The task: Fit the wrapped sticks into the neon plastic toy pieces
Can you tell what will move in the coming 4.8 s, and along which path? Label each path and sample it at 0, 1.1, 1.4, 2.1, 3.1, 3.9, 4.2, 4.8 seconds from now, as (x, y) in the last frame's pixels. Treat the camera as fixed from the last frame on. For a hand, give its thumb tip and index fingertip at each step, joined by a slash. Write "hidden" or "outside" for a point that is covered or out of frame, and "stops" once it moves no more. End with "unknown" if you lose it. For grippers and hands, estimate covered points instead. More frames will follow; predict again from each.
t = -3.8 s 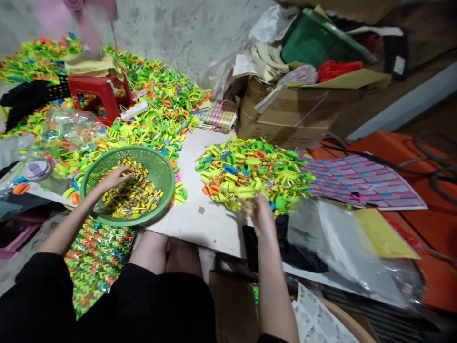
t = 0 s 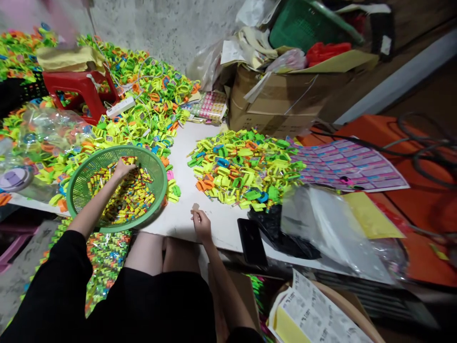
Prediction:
bunch of wrapped sticks: (131, 167) (181, 211) (181, 212) (185, 218) (185, 217) (183, 217) (181, 217) (170, 177)
green plastic toy piece: (176, 191) (176, 191) (176, 191) (176, 191) (176, 191) (176, 191) (176, 191) (198, 191)
left hand: (136, 166)/(128, 158) (187, 202)/(192, 198) (186, 205)/(190, 201) (192, 224)/(195, 208) (185, 225)/(188, 205) (182, 213)/(184, 206) (186, 225)/(185, 212) (178, 186)/(174, 172)
right hand: (195, 213)/(191, 212) (184, 221)/(181, 214) (188, 220)/(179, 215) (196, 213)/(193, 210) (191, 220)/(190, 211) (171, 206)/(171, 195) (181, 188)/(184, 188) (194, 189)/(193, 191)

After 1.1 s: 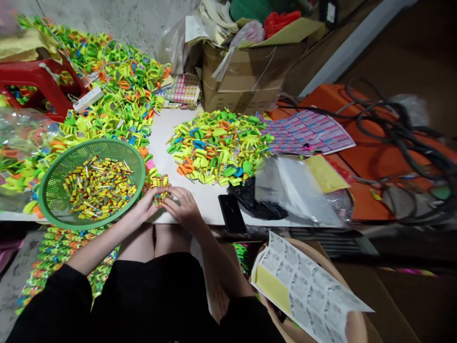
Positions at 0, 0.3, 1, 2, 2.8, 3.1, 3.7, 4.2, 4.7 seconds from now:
bunch of wrapped sticks: (160, 197) (160, 199) (164, 204) (169, 204) (166, 204) (165, 205) (145, 167) (154, 177) (157, 181)
green plastic toy piece: (159, 180) (159, 180) (159, 180) (159, 180) (159, 180) (159, 180) (176, 177) (170, 184) (172, 187)
left hand: (165, 188)/(170, 184) (165, 191)/(169, 187) (171, 208)/(174, 193) (170, 212)/(171, 193) (166, 201)/(167, 194) (170, 211)/(168, 200) (155, 174)/(149, 162) (158, 185)/(158, 171) (160, 187)/(162, 177)
right hand: (163, 206)/(159, 200) (167, 205)/(158, 202) (174, 197)/(172, 195) (174, 205)/(172, 197) (153, 196)/(153, 185) (162, 178)/(165, 176) (170, 175)/(170, 177) (162, 184)/(166, 176) (168, 188)/(167, 181)

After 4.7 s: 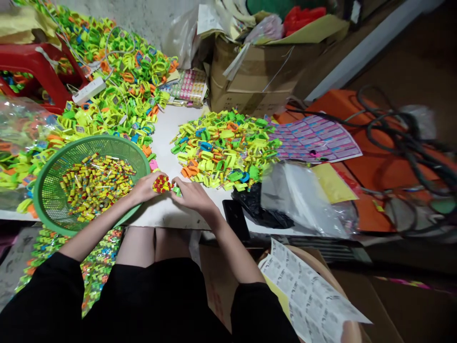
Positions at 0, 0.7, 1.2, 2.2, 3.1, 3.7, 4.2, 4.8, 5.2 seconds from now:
bunch of wrapped sticks: (161, 184) (163, 188) (152, 173) (155, 175) (159, 181) (159, 181) (161, 184) (153, 185) (149, 183)
green plastic toy piece: (176, 191) (175, 191) (191, 208) hidden hidden hidden hidden hidden hidden
yellow plastic toy piece: (159, 188) (159, 188) (159, 188) (176, 178) (177, 179) (174, 179) (180, 182) hidden hidden
left hand: (165, 190)/(167, 180) (164, 191)/(167, 183) (160, 181)/(158, 169) (166, 184)/(159, 171) (154, 184)/(160, 176) (152, 185)/(160, 177) (152, 187)/(162, 180) (154, 189)/(154, 183) (152, 191)/(150, 182)
right hand: (172, 192)/(172, 184) (172, 192)/(171, 188) (192, 210)/(192, 209) (171, 183)/(172, 170) (173, 183)/(168, 176) (170, 184)/(167, 175) (175, 184)/(175, 183) (165, 181)/(166, 179) (153, 165)/(155, 168)

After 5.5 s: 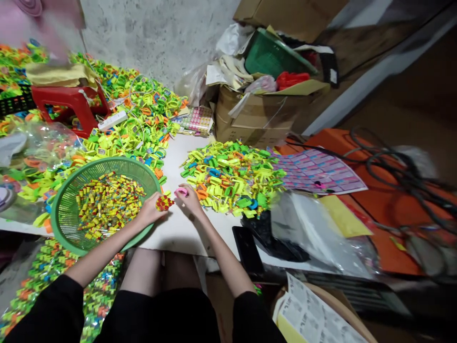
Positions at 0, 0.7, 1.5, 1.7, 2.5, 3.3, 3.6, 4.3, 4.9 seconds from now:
bunch of wrapped sticks: (164, 202) (172, 210) (172, 214) (172, 215) (161, 194) (165, 199) (166, 203) (169, 205) (170, 209)
pink plastic toy piece: (183, 191) (195, 221) (191, 220) (191, 222) (231, 170) stops
yellow plastic toy piece: hidden hidden hidden hidden (173, 193) (190, 206) (184, 208) (185, 212) (184, 215)
left hand: (166, 209)/(165, 203) (175, 219)/(175, 210) (174, 221)/(175, 215) (173, 221)/(175, 215) (173, 200)/(169, 199) (175, 207)/(169, 200) (177, 210)/(170, 201) (177, 214)/(173, 204) (176, 218)/(173, 211)
right hand: (177, 192)/(178, 192) (184, 221)/(187, 217) (181, 223)/(183, 219) (181, 224)/(183, 224) (175, 199)/(169, 189) (181, 208)/(183, 208) (176, 211)/(180, 203) (180, 215)/(181, 210) (180, 218)/(184, 216)

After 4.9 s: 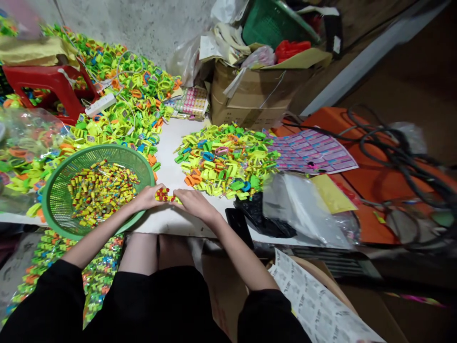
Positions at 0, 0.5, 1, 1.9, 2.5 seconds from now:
bunch of wrapped sticks: (162, 194) (160, 190) (158, 186) (159, 188) (159, 189)
yellow plastic toy piece: (176, 199) (201, 184) hidden hidden hidden
left hand: (167, 202)/(165, 196) (165, 198)/(164, 193) (166, 193)/(162, 184) (168, 195)/(164, 188) (167, 196)/(163, 190)
right hand: (171, 202)/(176, 200) (191, 186)/(194, 186) (154, 208)/(150, 202) (182, 188)/(175, 184) (172, 194)/(171, 189)

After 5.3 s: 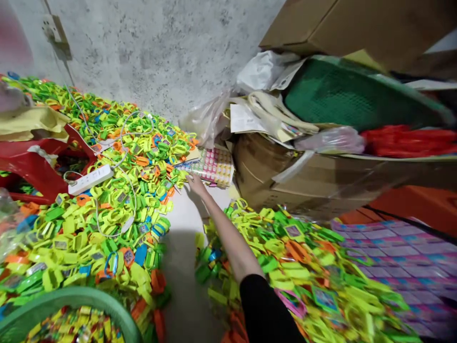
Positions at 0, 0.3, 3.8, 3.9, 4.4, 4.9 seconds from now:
handful of neon toy pieces: hidden hidden (179, 338) outside outside outside
yellow toy piece with sticker: hidden hidden (203, 231) (203, 231) (193, 213) outside
right hand: (186, 175)/(187, 173) (173, 170)/(177, 173) (169, 292)/(162, 291) (176, 301)/(177, 300) (187, 210)/(190, 204) (174, 273)/(160, 275)

